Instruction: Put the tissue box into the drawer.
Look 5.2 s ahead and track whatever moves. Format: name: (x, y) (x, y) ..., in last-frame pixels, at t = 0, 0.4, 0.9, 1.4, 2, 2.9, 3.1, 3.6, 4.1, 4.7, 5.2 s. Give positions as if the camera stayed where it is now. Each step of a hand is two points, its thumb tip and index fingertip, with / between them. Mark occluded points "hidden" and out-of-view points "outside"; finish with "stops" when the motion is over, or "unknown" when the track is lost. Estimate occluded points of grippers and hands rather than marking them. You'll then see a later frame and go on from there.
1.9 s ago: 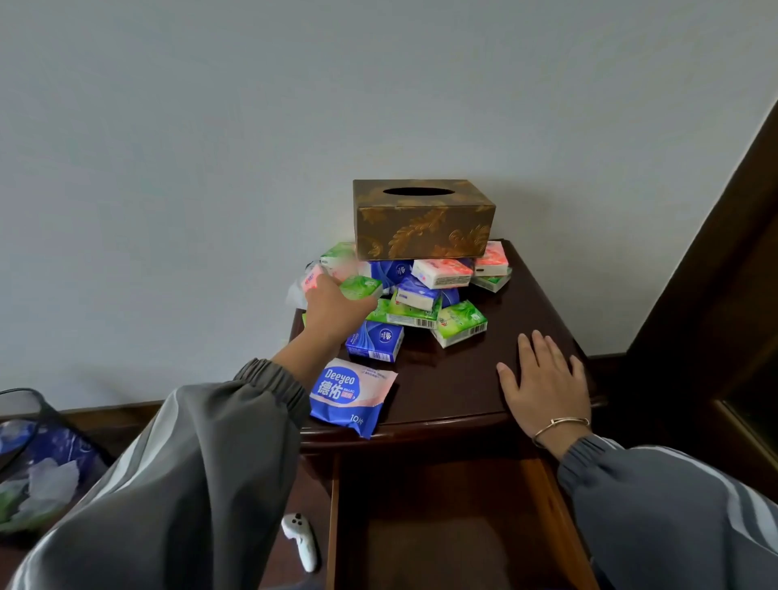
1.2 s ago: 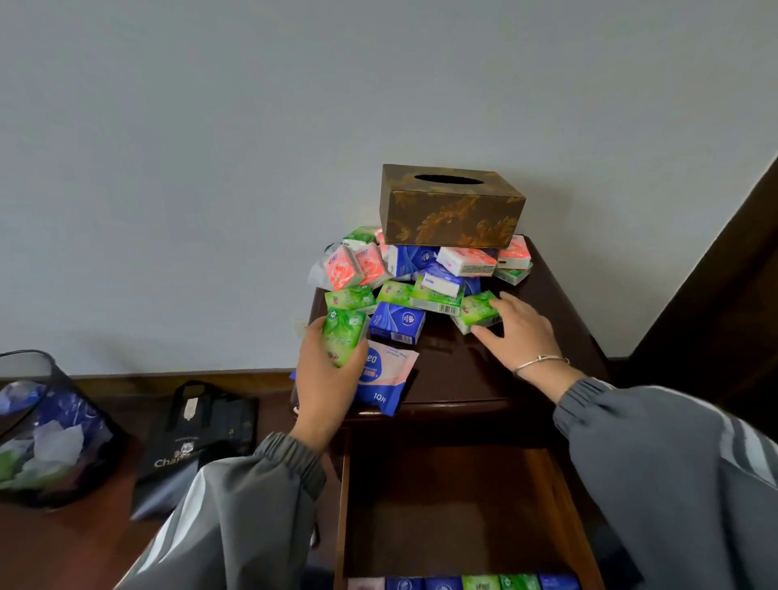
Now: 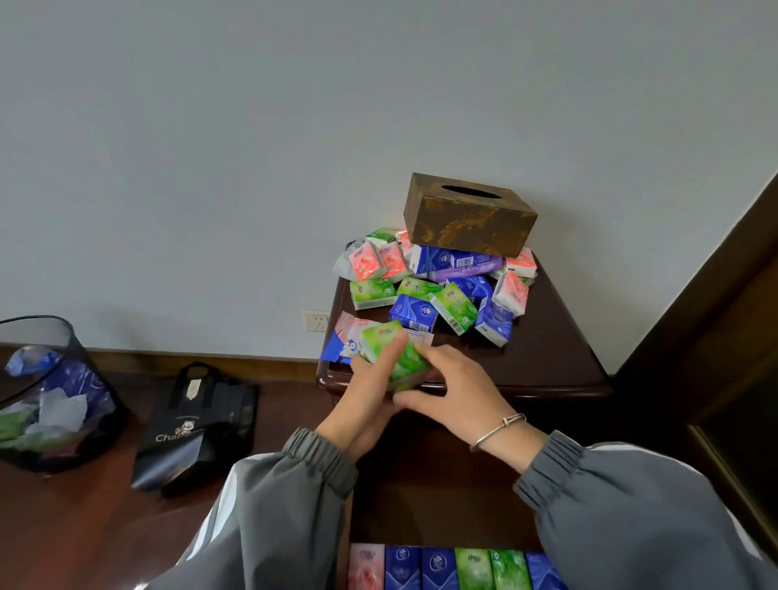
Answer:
green tissue pack: (387, 347) (352, 339) (351, 338) (350, 339) (351, 340) (351, 341) (352, 340) (378, 456) (415, 506) (507, 516) (495, 515)
green tissue pack: (411, 362) (373, 360) (373, 360) (373, 362) (372, 363) (375, 364) (374, 362) (385, 490) (417, 536) hidden hidden
blue tissue pack: (413, 313) (413, 313) (406, 311) (428, 290) (509, 316) (502, 320) (502, 321) (557, 438) (552, 494) (587, 492) (517, 493)
blue tissue pack: (494, 322) (486, 318) (494, 322) (494, 322) (494, 322) (497, 345) (500, 351) (548, 487) (542, 524) (580, 512) hidden
left hand: (404, 336)/(400, 344) (372, 337)/(353, 334) (371, 339)/(353, 335) (373, 339)/(354, 335) (374, 339)/(352, 335) (373, 339)/(352, 338) (372, 338)/(351, 338) (401, 459)/(388, 439) (430, 514)/(401, 483) (523, 529)/(491, 505) (507, 525)/(488, 493)
right hand: (393, 394)/(406, 343) (467, 325)/(479, 307) (407, 321)/(417, 294) (423, 308)/(430, 271) (533, 314)/(493, 294) (486, 331)/(508, 328) (482, 343)/(493, 335) (539, 456)/(519, 444) (527, 497)/(524, 493) (564, 488)/(563, 486) (517, 502)/(532, 489)

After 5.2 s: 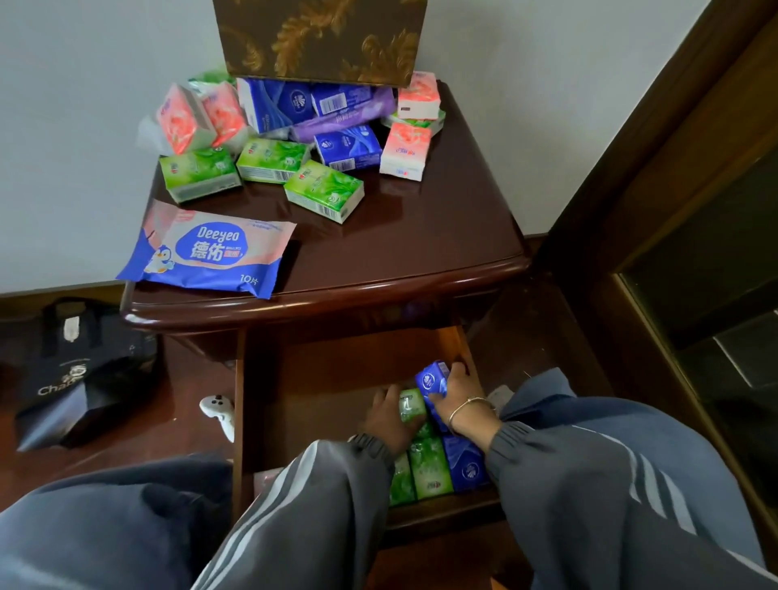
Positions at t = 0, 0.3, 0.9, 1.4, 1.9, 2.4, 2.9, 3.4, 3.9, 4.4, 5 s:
blue tissue pack: (434, 382) (430, 396) (451, 405) stops
pink tissue pack: (185, 119) (185, 119) (185, 119) (185, 119) (185, 119) (185, 119) (185, 119) (185, 119) (185, 119) (170, 94) (144, 191)
pink tissue pack: (406, 151) (406, 151) (406, 151) (406, 151) (406, 151) (406, 151) (406, 151) (406, 151) (406, 151) (421, 169) (420, 193)
left hand: (425, 415)/(407, 386) (421, 410)/(398, 386) (443, 406)/(441, 372) (395, 394)/(392, 388) (410, 399)/(393, 401) (392, 425)/(390, 415) (234, 392)/(249, 373) (204, 263)/(187, 220) (187, 132)/(151, 107) (200, 101)/(145, 106) (169, 172)/(183, 203)
right hand: (434, 392)/(451, 375) (440, 402)/(452, 365) (468, 387)/(476, 355) (464, 389)/(465, 361) (465, 391)/(465, 364) (466, 386)/(465, 362) (471, 372)/(479, 356) (459, 216)/(488, 177) (390, 198)/(409, 150) (405, 191)/(437, 178) (397, 222)/(411, 188)

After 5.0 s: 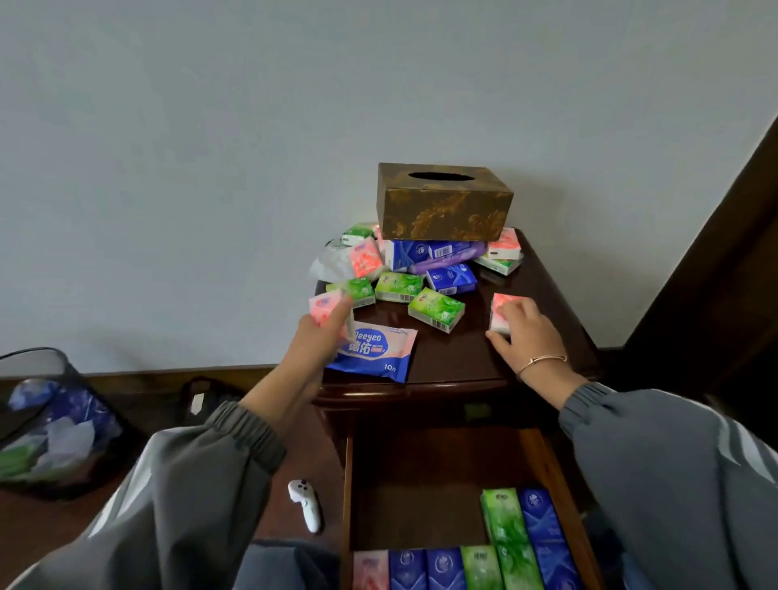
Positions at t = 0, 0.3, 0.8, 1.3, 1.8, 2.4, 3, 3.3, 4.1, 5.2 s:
brown patterned tissue box: (442, 202) (442, 202) (442, 202) (442, 202) (442, 202) (442, 202) (433, 203) (435, 199) (408, 204) (408, 204)
pink tissue pack: (329, 309) (397, 353) (359, 320) (345, 306) stops
pink tissue pack: (507, 313) (453, 330) (377, 345) hidden hidden hidden hidden hidden hidden hidden
green tissue pack: (436, 309) (436, 309) (436, 309) (436, 309) (436, 309) (436, 309) (436, 309) (436, 309) (429, 311) (393, 276)
blue tissue pack: (407, 254) (407, 254) (407, 254) (407, 254) (412, 254) (417, 253) (427, 319) stops
left hand: (349, 298)/(345, 316) (400, 352)/(405, 353) (363, 297)/(367, 309) (344, 289)/(354, 300) (338, 290)/(355, 305) stops
right hand: (491, 334)/(501, 309) (444, 359)/(442, 312) (442, 311)/(441, 294) (449, 280)/(443, 269) (396, 264)/(376, 255) (427, 277)/(431, 281) (449, 221)/(445, 177) (446, 209)/(440, 172) (411, 298)/(421, 277) (381, 288)/(392, 259)

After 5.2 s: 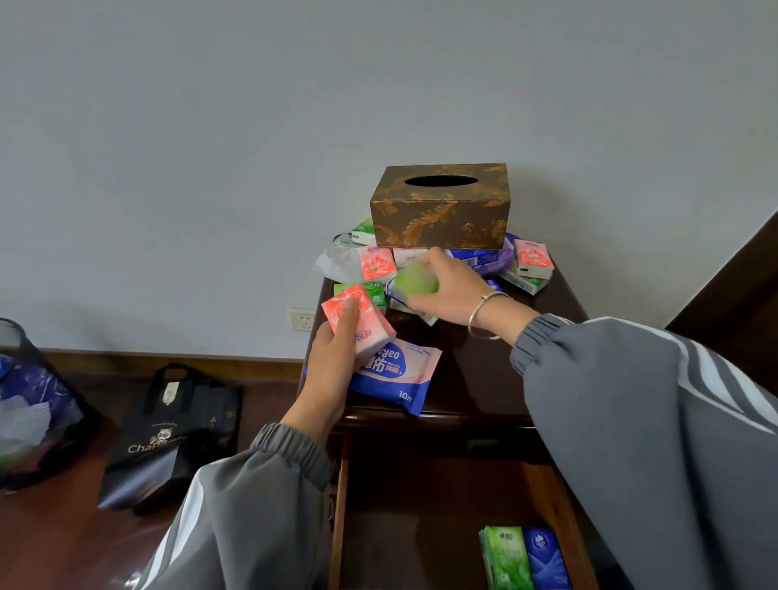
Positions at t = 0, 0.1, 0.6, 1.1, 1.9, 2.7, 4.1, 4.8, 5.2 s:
pink tissue pack: (357, 320) (358, 320) (358, 321) (359, 320) (359, 320) (369, 455) (364, 536) stops
green tissue pack: (415, 285) (416, 294) (439, 265) (415, 285) (409, 294) (599, 528) (451, 552) (469, 558) (469, 554)
green tissue pack: (411, 299) (411, 299) (411, 299) (411, 299) (419, 316) (578, 565) hidden hidden hidden
left hand: (360, 299)/(366, 314) (361, 298)/(369, 314) (358, 298)/(367, 314) (357, 299)/(365, 314) (357, 301)/(365, 314) (380, 432)/(390, 412) (370, 512)/(368, 522) stops
right hand: (404, 299)/(417, 267) (408, 314)/(414, 282) (427, 286)/(441, 254) (398, 301)/(431, 265) (394, 310)/(427, 285) (589, 512)/(551, 515) (444, 539)/(428, 508) (451, 517)/(448, 493) (488, 538)/(487, 520)

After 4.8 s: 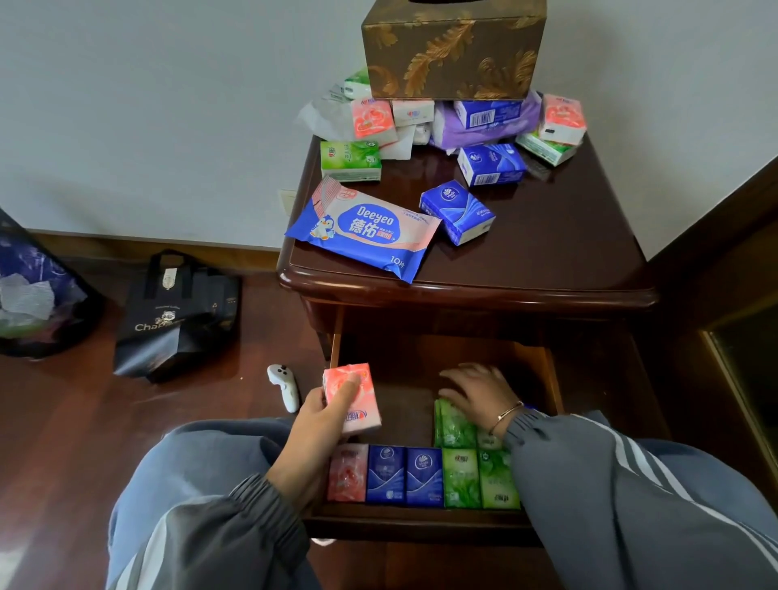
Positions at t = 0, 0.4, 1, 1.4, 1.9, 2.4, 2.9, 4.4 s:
pink tissue pack: (351, 398) (353, 399) (348, 403) (351, 410) (387, 413) hidden hidden (361, 407)
green tissue pack: (453, 423) (454, 421) (443, 438) (453, 419) stops
left hand: (356, 376)/(356, 387) (359, 378)/(355, 388) (351, 379)/(348, 391) (360, 389)/(340, 396) (399, 397)/(370, 387) (393, 419)/(407, 400) (386, 420)/(389, 404) (457, 242)/(445, 202)
right hand: (440, 389)/(438, 370) (473, 409)/(474, 395) (429, 423)/(424, 412) (444, 406)/(442, 375) (545, 401)/(563, 365) (552, 423)/(564, 373) (551, 424)/(564, 374) (569, 239)/(591, 204)

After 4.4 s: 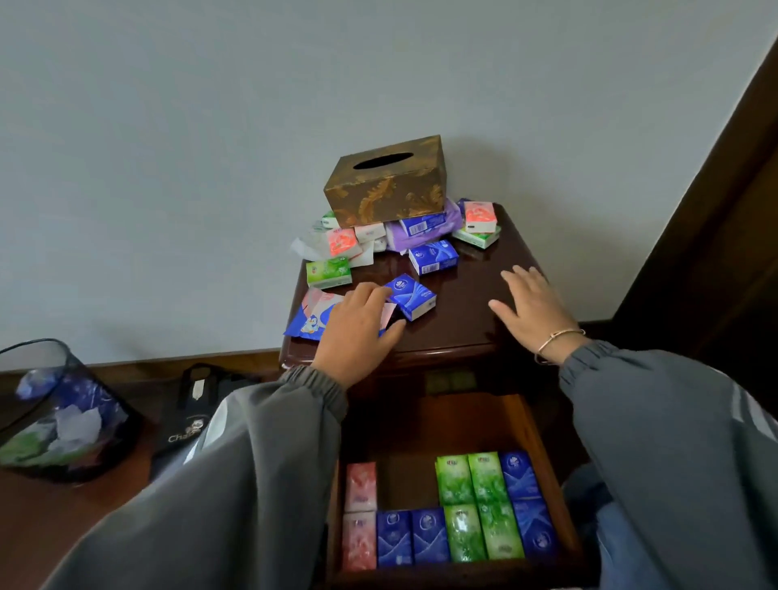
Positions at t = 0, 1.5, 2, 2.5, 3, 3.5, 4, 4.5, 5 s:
brown patterned tissue box: (388, 182) (388, 182) (388, 182) (388, 182) (388, 182) (386, 183) (400, 156) (491, 291) (490, 282)
blue tissue pack: (411, 297) (411, 297) (446, 286) (399, 264) (366, 289) stops
blue tissue pack: (433, 257) (422, 260) (439, 266) (387, 255) (356, 290) stops
left hand: (401, 317)/(391, 292) (421, 280)/(440, 236) (458, 291)/(433, 239) (408, 265)/(383, 237) (366, 297)/(336, 270) (365, 298)/(335, 271) (364, 304)/(336, 278) (363, 302)/(333, 277) (361, 290)/(333, 266)
right hand: (494, 301)/(506, 273) (492, 310)/(496, 292) (494, 312)/(496, 291) (495, 311)/(496, 288) (497, 313)/(498, 288) (413, 182)/(410, 143) (419, 178)/(413, 135) (512, 312)/(504, 267) (490, 204)/(488, 205)

